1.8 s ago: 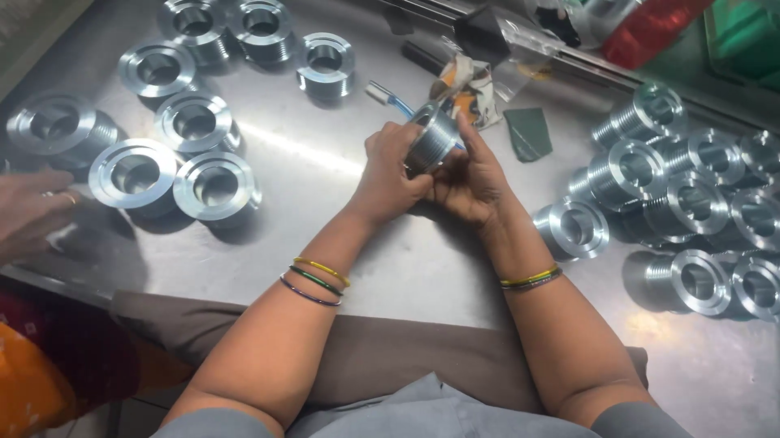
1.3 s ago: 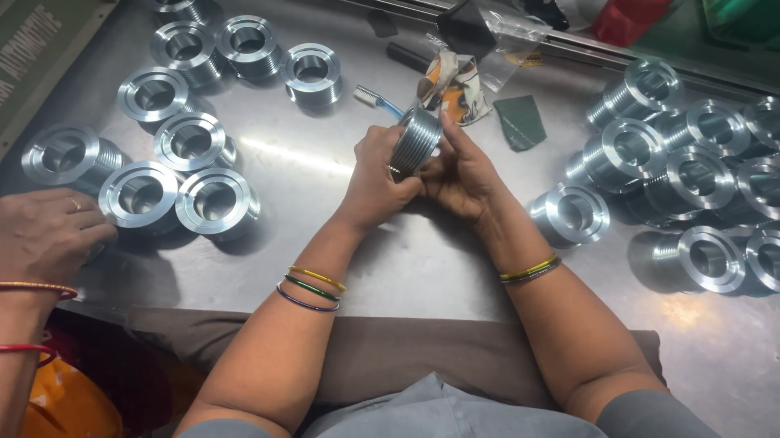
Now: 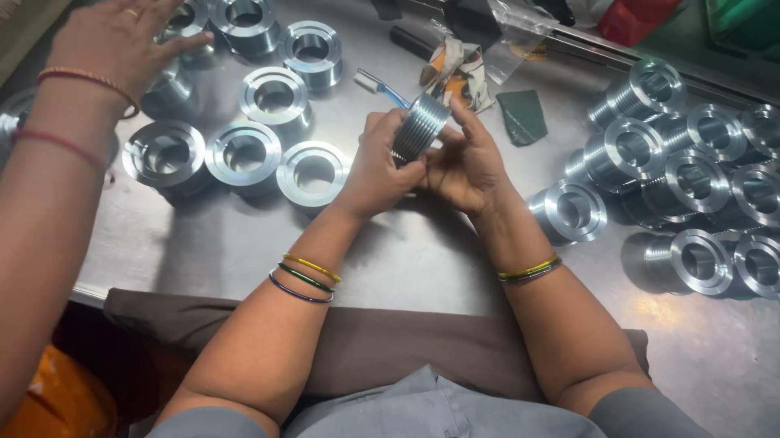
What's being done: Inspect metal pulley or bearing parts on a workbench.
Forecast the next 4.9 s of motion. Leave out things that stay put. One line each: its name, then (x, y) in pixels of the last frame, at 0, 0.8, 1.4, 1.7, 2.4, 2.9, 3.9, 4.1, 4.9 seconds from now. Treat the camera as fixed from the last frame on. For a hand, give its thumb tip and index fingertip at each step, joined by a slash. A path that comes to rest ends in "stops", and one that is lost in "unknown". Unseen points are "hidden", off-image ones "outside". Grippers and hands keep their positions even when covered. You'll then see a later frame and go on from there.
grooved steel pulley: (420, 128) (400, 119) (400, 122) (391, 119) (456, 148) outside outside stops
grooved steel pulley: (275, 101) (275, 101) (275, 101) (275, 101) (275, 101) (311, 99) (385, 96) (392, 102) (434, 130)
left hand: (421, 158)/(417, 114) (371, 104)/(386, 106) (359, 87)/(385, 101) (354, 85)/(386, 90) (382, 95)/(466, 112) (372, 129)/(329, 117) (399, 115)/(385, 105) (421, 116)/(408, 102) (430, 164)/(429, 126)
right hand: (455, 100)/(409, 115) (448, 117)/(424, 119) (447, 120)/(428, 93) (427, 144)/(420, 105) (444, 196)/(439, 162) (762, 238)/outside (462, 125)/(443, 126) (451, 123)/(405, 145) (465, 113)/(428, 122)

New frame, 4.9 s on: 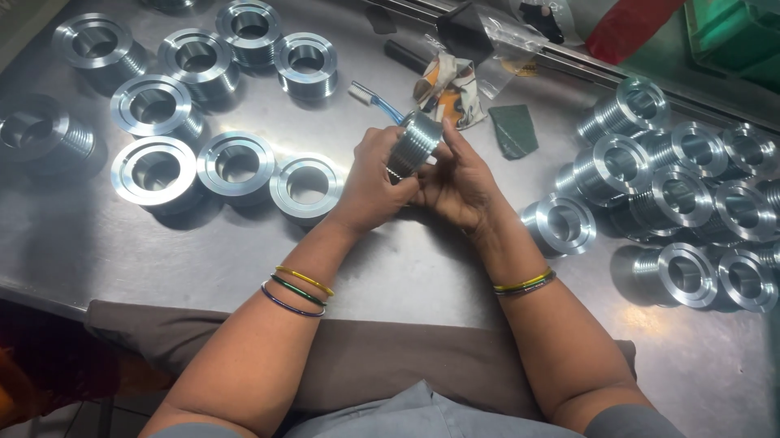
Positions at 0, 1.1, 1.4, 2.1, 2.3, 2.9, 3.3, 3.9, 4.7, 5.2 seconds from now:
grooved steel pulley: (416, 144) (416, 145) (414, 142) (383, 131) (388, 139) (383, 136) (367, 140) (558, 207) (752, 246) (761, 237)
grooved steel pulley: (307, 187) (307, 187) (307, 187) (307, 187) (307, 187) (307, 187) (307, 187) (307, 187) (307, 187) (345, 155)
left hand: (412, 176)/(411, 139) (417, 178)/(413, 138) (419, 178)/(412, 137) (341, 111)/(365, 124) (338, 113)/(370, 133) (344, 106)/(374, 107) (315, 105)/(385, 105) (444, 168)/(426, 138) (394, 157)/(361, 121) (375, 168)/(336, 174)
right hand: (447, 126)/(410, 134) (433, 142)/(421, 116) (435, 142)/(421, 117) (430, 138)/(410, 141) (432, 132)/(411, 134) (412, 159)/(405, 115) (397, 177)/(393, 147) (520, 248)/(553, 235) (711, 277)/(744, 253) (719, 257)/(752, 247)

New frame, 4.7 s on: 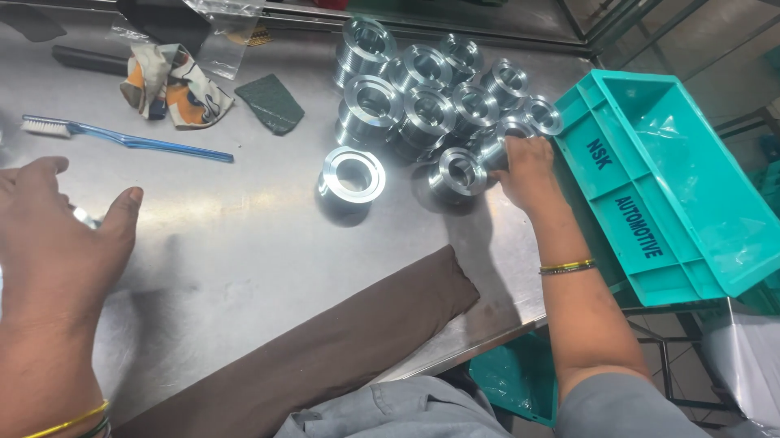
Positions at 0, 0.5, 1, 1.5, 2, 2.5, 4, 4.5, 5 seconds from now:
grooved steel pulley: (80, 219) (55, 225) (75, 173) (122, 171) (130, 176) (139, 182) (146, 177) (155, 160) (156, 171)
left hand: (132, 199)/(53, 173) (124, 218)/(69, 248) (84, 155)/(66, 144) (153, 198)/(127, 171) (174, 210)/(142, 158) (177, 213)/(142, 159) (192, 210)/(158, 157) (125, 177)/(148, 145) (129, 177)/(161, 153)
right hand: (494, 174)/(505, 146) (494, 155)/(509, 138) (189, 173)/(167, 130) (114, 215)/(113, 118) (96, 217)/(114, 139) (151, 152)/(131, 140) (181, 127)/(139, 187) (204, 121)/(149, 206) (175, 114)/(150, 177)

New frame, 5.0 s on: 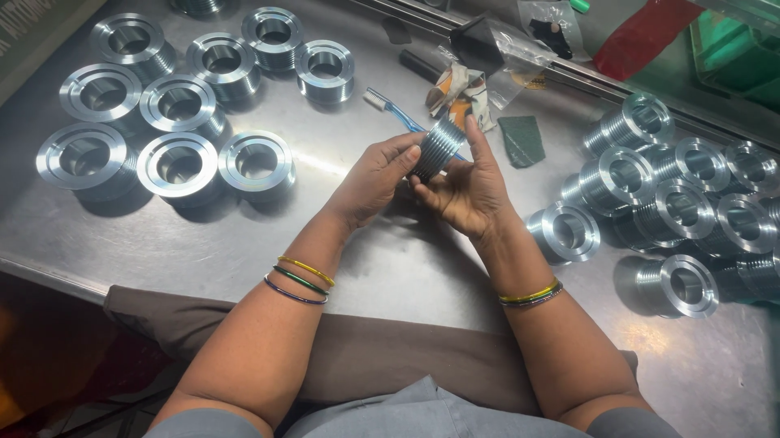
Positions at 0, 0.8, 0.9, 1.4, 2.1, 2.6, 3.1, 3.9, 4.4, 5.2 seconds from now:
grooved steel pulley: (436, 151) (423, 151) (423, 152) (425, 146) (427, 145) (407, 138) (418, 152) (382, 141) (427, 159) (706, 260)
left hand: (421, 147)/(440, 140) (392, 118)/(423, 149) (366, 107)/(431, 149) (362, 108)/(436, 141) (375, 114)/(434, 143) (316, 114)/(401, 126) (346, 114)/(409, 143) (317, 109)/(395, 113) (368, 102)/(443, 127) (395, 157)/(369, 138)
right hand: (472, 117)/(417, 153) (403, 184)/(439, 119) (417, 169)/(432, 126) (407, 180)/(438, 117) (417, 169)/(446, 120) (445, 146)/(424, 146) (401, 184)/(434, 114) (394, 195)/(382, 155) (416, 209)/(425, 172) (664, 279)/(700, 265)

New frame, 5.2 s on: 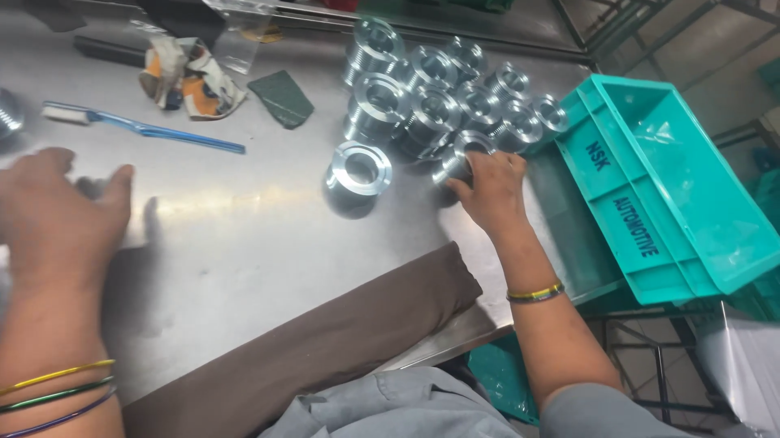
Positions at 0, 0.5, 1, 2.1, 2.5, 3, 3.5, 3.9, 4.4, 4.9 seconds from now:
grooved steel pulley: (467, 155) (538, 174) (551, 160) hidden hidden hidden hidden hidden hidden hidden
grooved steel pulley: outside outside (101, 170) (137, 161) (151, 158) (142, 159) (161, 156) (144, 153) (108, 152) (132, 164)
grooved steel pulley: (452, 174) (513, 182) (535, 172) hidden hidden hidden hidden hidden hidden hidden
left hand: (130, 186)/(74, 178) (126, 170)/(84, 158) (143, 175)/(104, 157) (181, 190)/(161, 159) (181, 192)/(157, 146) (179, 193)/(154, 145) (188, 193)/(156, 138) (185, 189)/(150, 141) (53, 151)/(79, 149) (70, 145)/(109, 142)
right hand: (449, 183)/(464, 161) (511, 202)/(530, 168) (536, 187)/(555, 163) (157, 135)/(139, 149) (188, 119)/(150, 146) (174, 143)/(149, 112) (196, 116)/(163, 138) (175, 134)/(155, 120) (176, 154)/(153, 156) (147, 202)/(136, 104)

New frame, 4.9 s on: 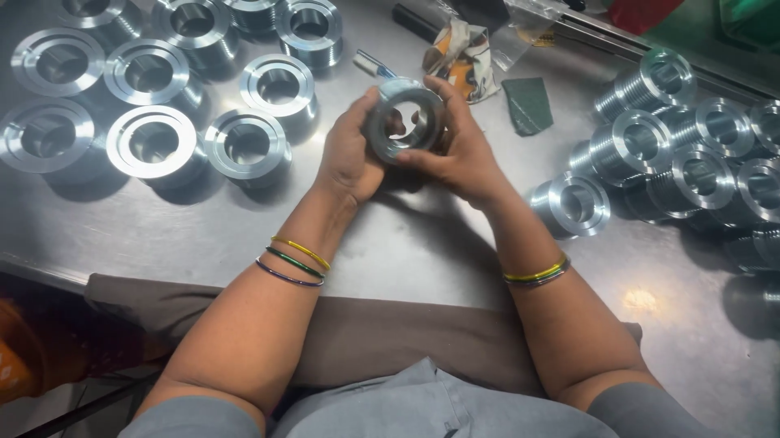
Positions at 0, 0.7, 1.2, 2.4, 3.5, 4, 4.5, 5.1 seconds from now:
grooved steel pulley: (406, 122) (376, 127) (444, 159) hidden hidden hidden hidden hidden
grooved steel pulley: (278, 89) (278, 89) (278, 89) (403, 99) (438, 106) (436, 104) stops
left hand: (375, 92)/(395, 98) (310, 83)/(380, 84) (387, 80)/(462, 128) (417, 124)/(411, 88) (427, 146)/(429, 104) (430, 145)/(429, 99) (429, 141)/(430, 103) (435, 140)/(428, 97)
right hand: (401, 153)/(429, 77) (404, 158)/(400, 112) (432, 214)/(447, 185) (461, 99)/(419, 124) (473, 87)/(427, 94) (453, 104)/(443, 75) (476, 68)/(506, 50) (447, 47)/(418, 75)

